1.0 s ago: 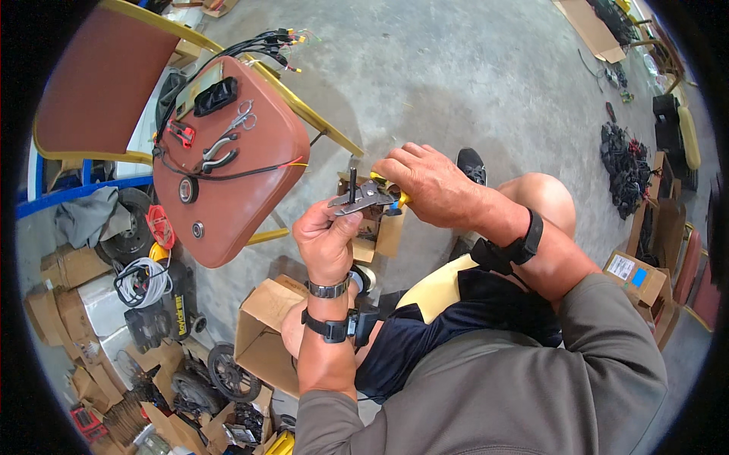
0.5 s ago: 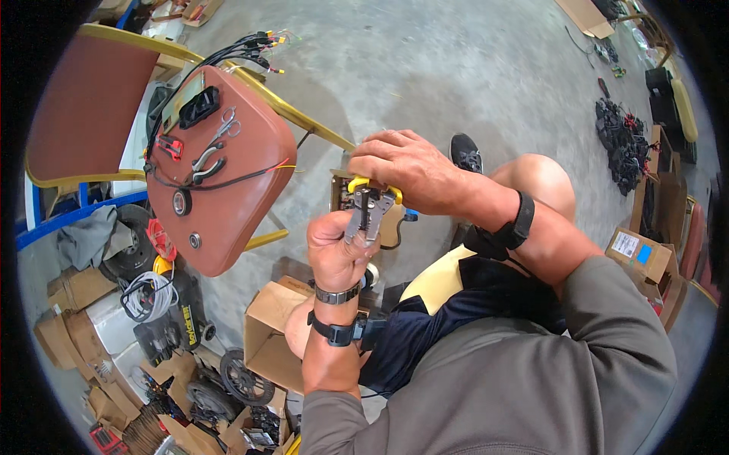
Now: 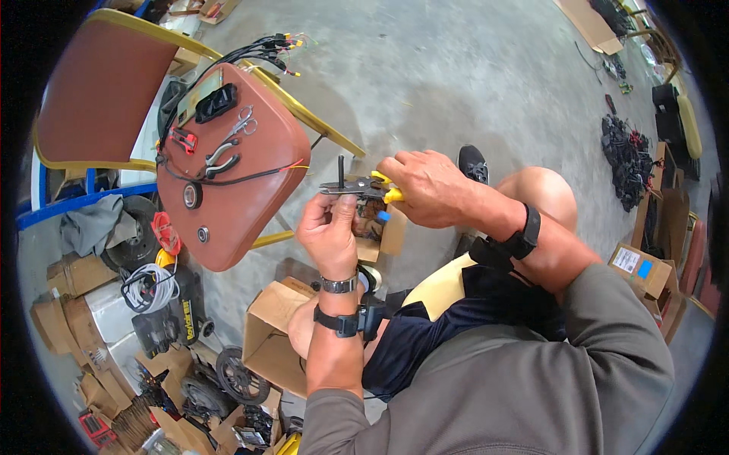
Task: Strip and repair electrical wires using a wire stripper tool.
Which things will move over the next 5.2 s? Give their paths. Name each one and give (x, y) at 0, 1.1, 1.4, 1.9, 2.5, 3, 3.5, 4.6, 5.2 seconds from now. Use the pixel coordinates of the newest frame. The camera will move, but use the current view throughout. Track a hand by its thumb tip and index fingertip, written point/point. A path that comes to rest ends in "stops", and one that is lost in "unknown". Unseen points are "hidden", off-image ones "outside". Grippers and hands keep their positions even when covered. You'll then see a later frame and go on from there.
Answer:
yellow-handled wire stripper: (371, 188) (384, 207) (379, 204) (374, 194) (388, 195) (395, 190) (390, 198) (395, 190) (387, 197)
black cable with blue connector: (342, 180) (389, 219) (373, 214) (350, 194) (362, 185) (368, 184) (371, 205) (368, 182) (369, 202)
left hand: (346, 194)/(344, 196) (379, 241)/(384, 233) (367, 236)/(376, 227) (354, 212)/(369, 210) (368, 201)/(367, 199) (372, 199)/(379, 206) (377, 219)/(389, 220) (373, 195)/(376, 198) (375, 217)/(385, 214)
right hand: (399, 199)/(393, 178) (379, 189)/(363, 175) (382, 189)/(371, 175) (399, 190)/(392, 179) (411, 206)/(418, 191) (420, 189)/(420, 178) (414, 186)/(400, 181) (418, 198)/(426, 184) (413, 191)/(397, 179)

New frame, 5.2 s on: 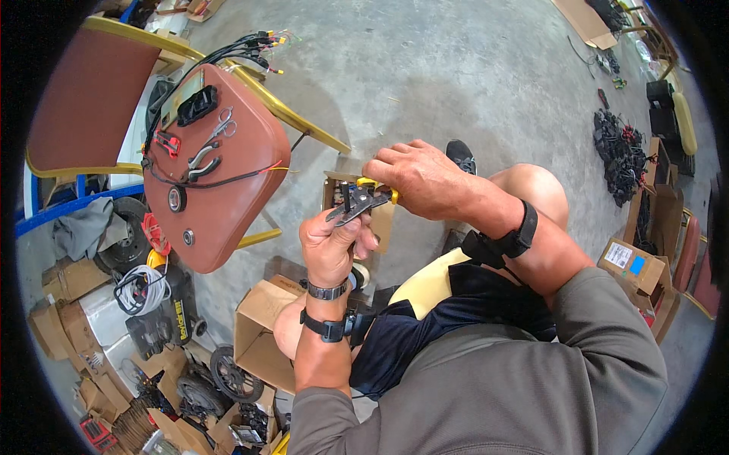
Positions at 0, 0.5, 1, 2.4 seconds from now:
black cable with blue connector: (347, 202) (345, 191) (348, 185) (343, 195)
left hand: (353, 219)/(364, 215) (353, 202)/(357, 202) (350, 197)/(362, 199) (345, 210)/(363, 212)
right hand: (394, 190)/(378, 178) (401, 193)/(397, 182) (401, 184)/(398, 175) (395, 189)/(386, 177)

